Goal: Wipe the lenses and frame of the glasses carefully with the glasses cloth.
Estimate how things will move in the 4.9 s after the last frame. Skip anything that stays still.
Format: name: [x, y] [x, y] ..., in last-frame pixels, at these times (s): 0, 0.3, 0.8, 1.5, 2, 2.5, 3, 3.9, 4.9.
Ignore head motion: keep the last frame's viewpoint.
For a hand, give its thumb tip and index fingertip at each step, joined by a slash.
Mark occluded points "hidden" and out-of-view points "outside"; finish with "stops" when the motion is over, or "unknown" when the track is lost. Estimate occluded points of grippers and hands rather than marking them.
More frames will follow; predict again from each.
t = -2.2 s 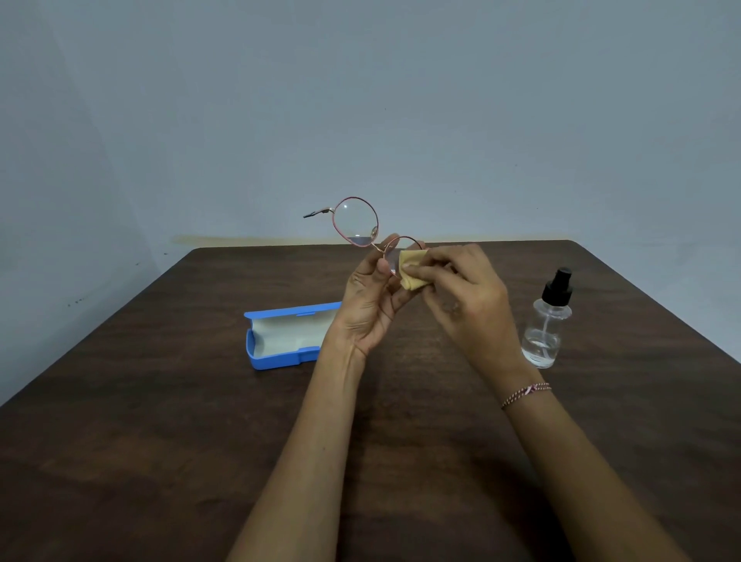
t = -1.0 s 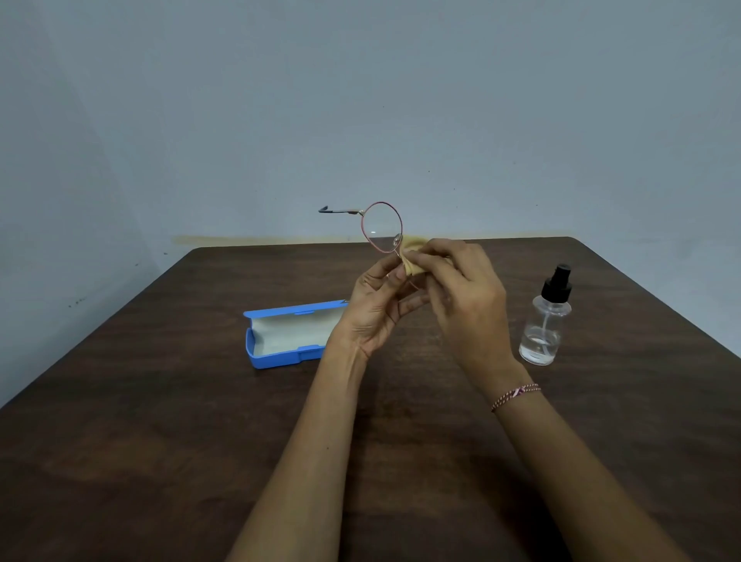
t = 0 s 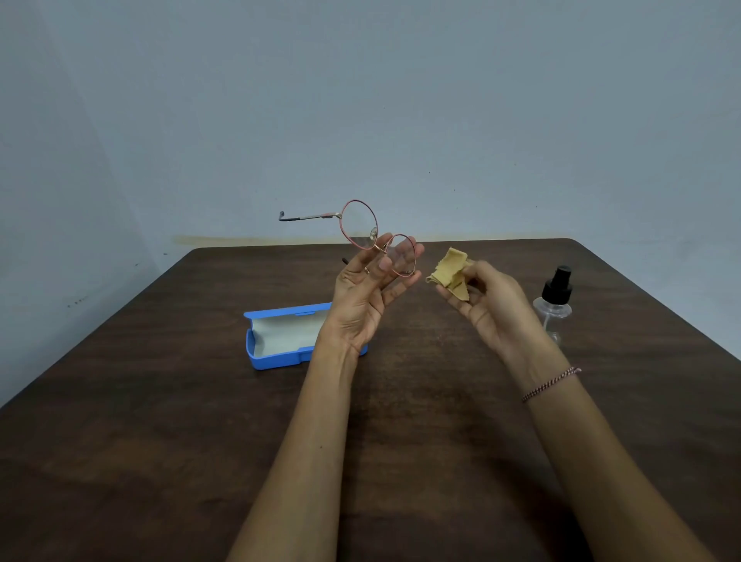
round metal-framed glasses: [377, 245] [378, 245] [379, 248] [396, 251] [406, 255] [387, 255] [375, 259] [362, 243] [372, 261]
yellow glasses cloth: [450, 272] [445, 284] [449, 302] [455, 261] [449, 248] [428, 256] [416, 258] [412, 262] [423, 273]
left hand: [400, 256]/[401, 233] [399, 259]/[401, 234] [398, 260]/[401, 236] [417, 268]/[419, 244] [427, 273]/[428, 246] [412, 265]/[417, 237] [399, 266]/[404, 236] [382, 245]/[391, 216] [372, 249]/[384, 258]
right hand: [458, 268]/[453, 266] [439, 271]/[438, 271] [437, 280]/[449, 291] [461, 253]/[460, 256] [448, 254]/[452, 230] [436, 265]/[432, 236] [427, 273]/[418, 243] [426, 274]/[413, 249] [439, 282]/[427, 263]

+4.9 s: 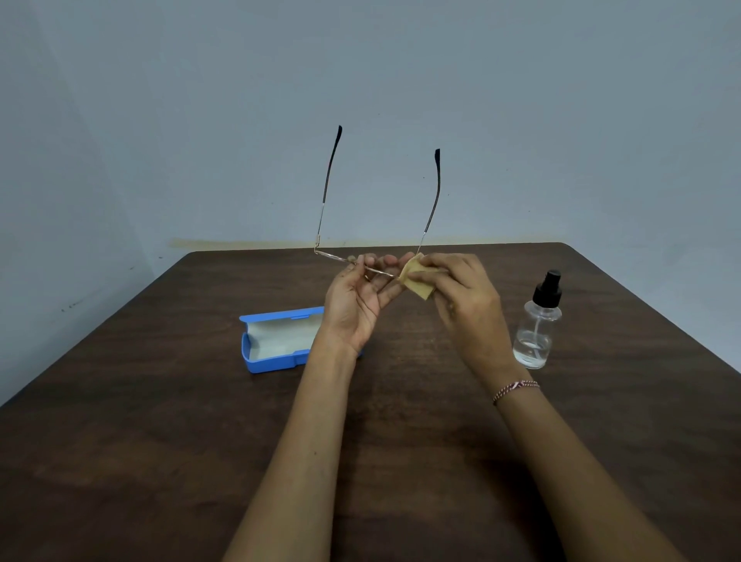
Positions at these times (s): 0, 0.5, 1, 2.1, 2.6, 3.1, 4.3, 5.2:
round metal-framed glasses: [366, 265] [371, 269] [371, 269] [380, 262] [362, 261] [364, 256] [380, 261] [348, 261]
yellow glasses cloth: [417, 277] [433, 275] [426, 273] [429, 276] [464, 259] [448, 260] [427, 280] [486, 233]
left hand: [366, 254]/[378, 262] [377, 258]/[391, 271] [379, 258]/[394, 272] [386, 256]/[397, 259] [367, 256]/[380, 265] [369, 250]/[381, 257] [385, 254]/[396, 262] [347, 251]/[359, 252]
right hand: [432, 286]/[420, 268] [443, 271]/[440, 265] [431, 277]/[432, 263] [423, 279]/[426, 269] [462, 256]/[466, 247] [445, 260]/[452, 247] [421, 282]/[426, 273] [483, 239]/[494, 222]

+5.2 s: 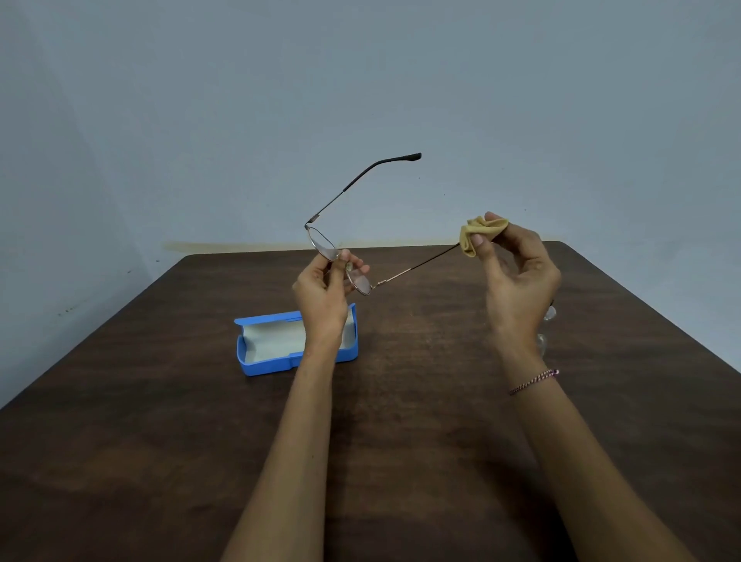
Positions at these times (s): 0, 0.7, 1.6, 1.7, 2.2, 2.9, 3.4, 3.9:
round metal-framed glasses: [343, 262] [407, 272] [409, 268] [411, 269] [417, 271] [397, 259] [406, 260] [415, 263]
yellow glasses cloth: [479, 233] [430, 252] [431, 261] [434, 262] [437, 259] [433, 262] [445, 252] [476, 237]
left hand: [341, 253]/[354, 253] [395, 276]/[397, 274] [391, 280]/[396, 248] [396, 283]/[401, 243] [431, 288]/[414, 242] [410, 284]/[406, 239] [411, 281]/[404, 238] [418, 280]/[410, 235]
right hand: [476, 238]/[487, 222] [440, 254]/[432, 245] [430, 262]/[430, 253] [432, 261]/[430, 252] [438, 260]/[435, 247] [434, 256]/[432, 253] [447, 247]/[446, 244] [482, 231]/[478, 222]

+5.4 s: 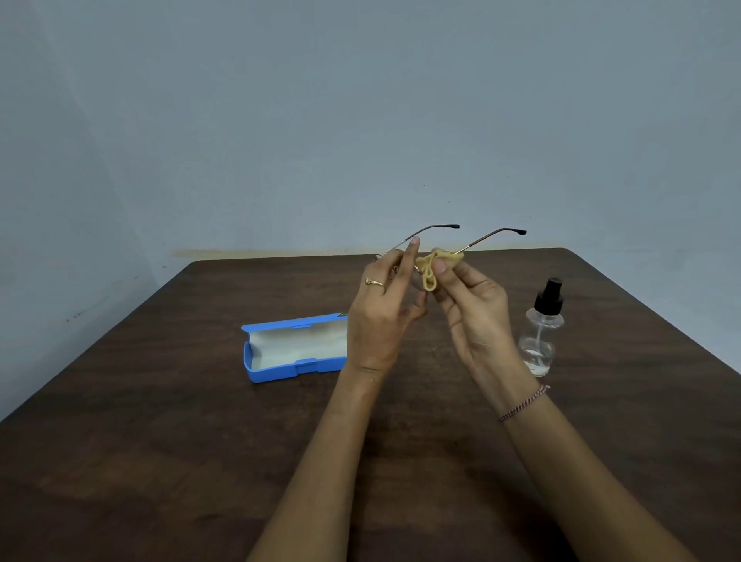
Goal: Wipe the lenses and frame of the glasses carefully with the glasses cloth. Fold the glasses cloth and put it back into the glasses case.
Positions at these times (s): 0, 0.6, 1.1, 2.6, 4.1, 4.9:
round metal-framed glasses: [408, 262] [397, 264] [413, 269] [395, 276] [440, 334] [440, 354]
yellow glasses cloth: [434, 267] [433, 270] [437, 265] [435, 391] [444, 387] [444, 387]
left hand: [416, 282]/[408, 238] [416, 290]/[413, 243] [419, 286]/[409, 246] [384, 266]/[371, 260] [399, 317]/[391, 318] [391, 347]/[390, 338]
right hand: [439, 265]/[428, 255] [423, 269]/[423, 264] [439, 262]/[434, 256] [430, 383]/[423, 374] [492, 324]/[488, 329] [494, 352]/[489, 343]

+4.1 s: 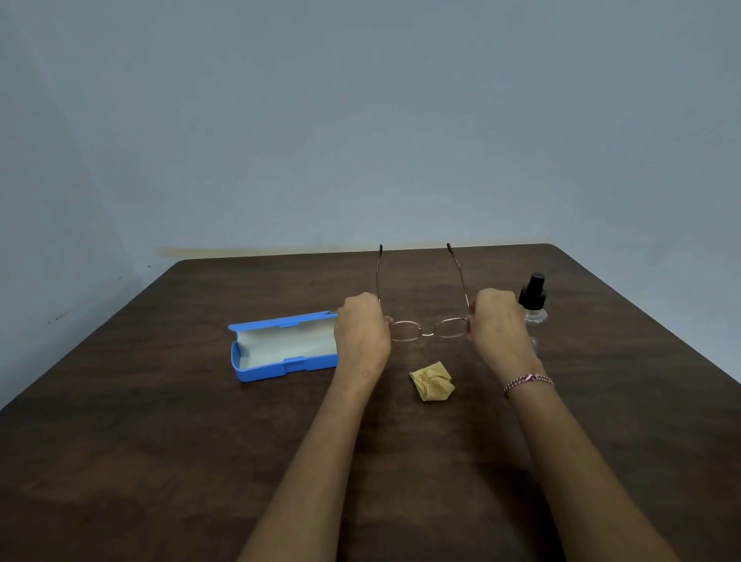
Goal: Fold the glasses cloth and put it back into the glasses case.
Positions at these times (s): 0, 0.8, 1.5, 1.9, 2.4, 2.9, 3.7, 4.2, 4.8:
round metal-framed glasses: [427, 331] [428, 351] stops
yellow glasses cloth: [432, 382] [432, 382] [434, 382] [427, 393] [382, 374] [351, 393] [274, 364] [270, 343] [264, 340]
left hand: [387, 315]/[379, 316] [380, 345]/[378, 335] [423, 361]/[415, 362] [432, 387]/[421, 378] [376, 337]/[375, 350] [341, 345]/[343, 351] [241, 352]/[239, 344] [237, 326]/[250, 325] [233, 335]/[240, 331]
right hand: [479, 320]/[474, 326] [481, 348]/[476, 339] [438, 374]/[443, 373] [424, 387]/[430, 383] [405, 338]/[382, 350] [366, 335]/[335, 352] [327, 338]/[339, 319] [327, 335]/[331, 319] [329, 332]/[328, 308]

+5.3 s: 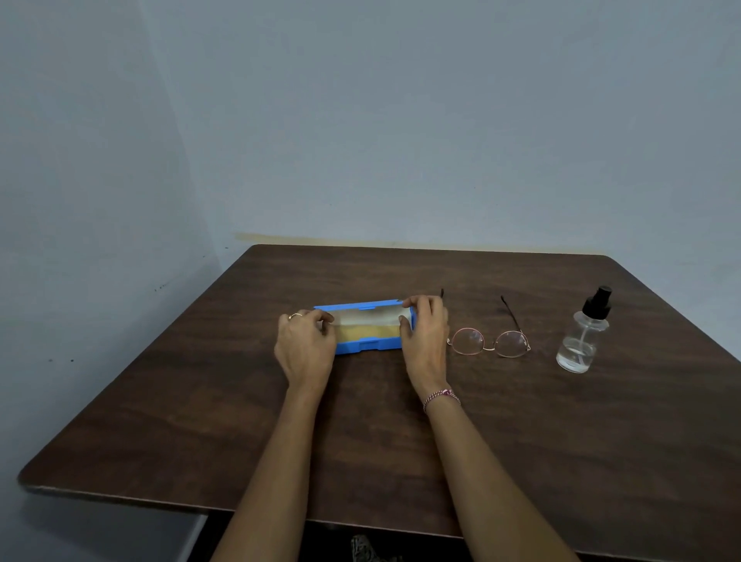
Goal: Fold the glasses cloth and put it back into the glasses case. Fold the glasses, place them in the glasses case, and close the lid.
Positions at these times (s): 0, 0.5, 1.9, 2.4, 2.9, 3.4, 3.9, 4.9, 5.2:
round metal-framed glasses: [489, 344] [489, 344] [486, 339] [478, 338] [479, 341] [482, 342] [474, 340] [378, 327] [371, 322]
yellow glasses cloth: [366, 333] [381, 348] stops
left hand: [324, 321]/[327, 317] [331, 319]/[336, 316] [446, 323]/[445, 325] [437, 328]/[431, 315] [440, 331]/[431, 316] [439, 337]/[444, 321] [431, 338]/[441, 323] [343, 328]/[338, 315] [339, 322]/[338, 315]
right hand: [404, 319]/[404, 304] [426, 316]/[418, 309] [530, 329]/[520, 334] [515, 338]/[528, 318] [521, 338]/[514, 326] [520, 338]/[530, 329] [524, 330]/[519, 327] [418, 320]/[416, 312] [409, 322]/[401, 315]

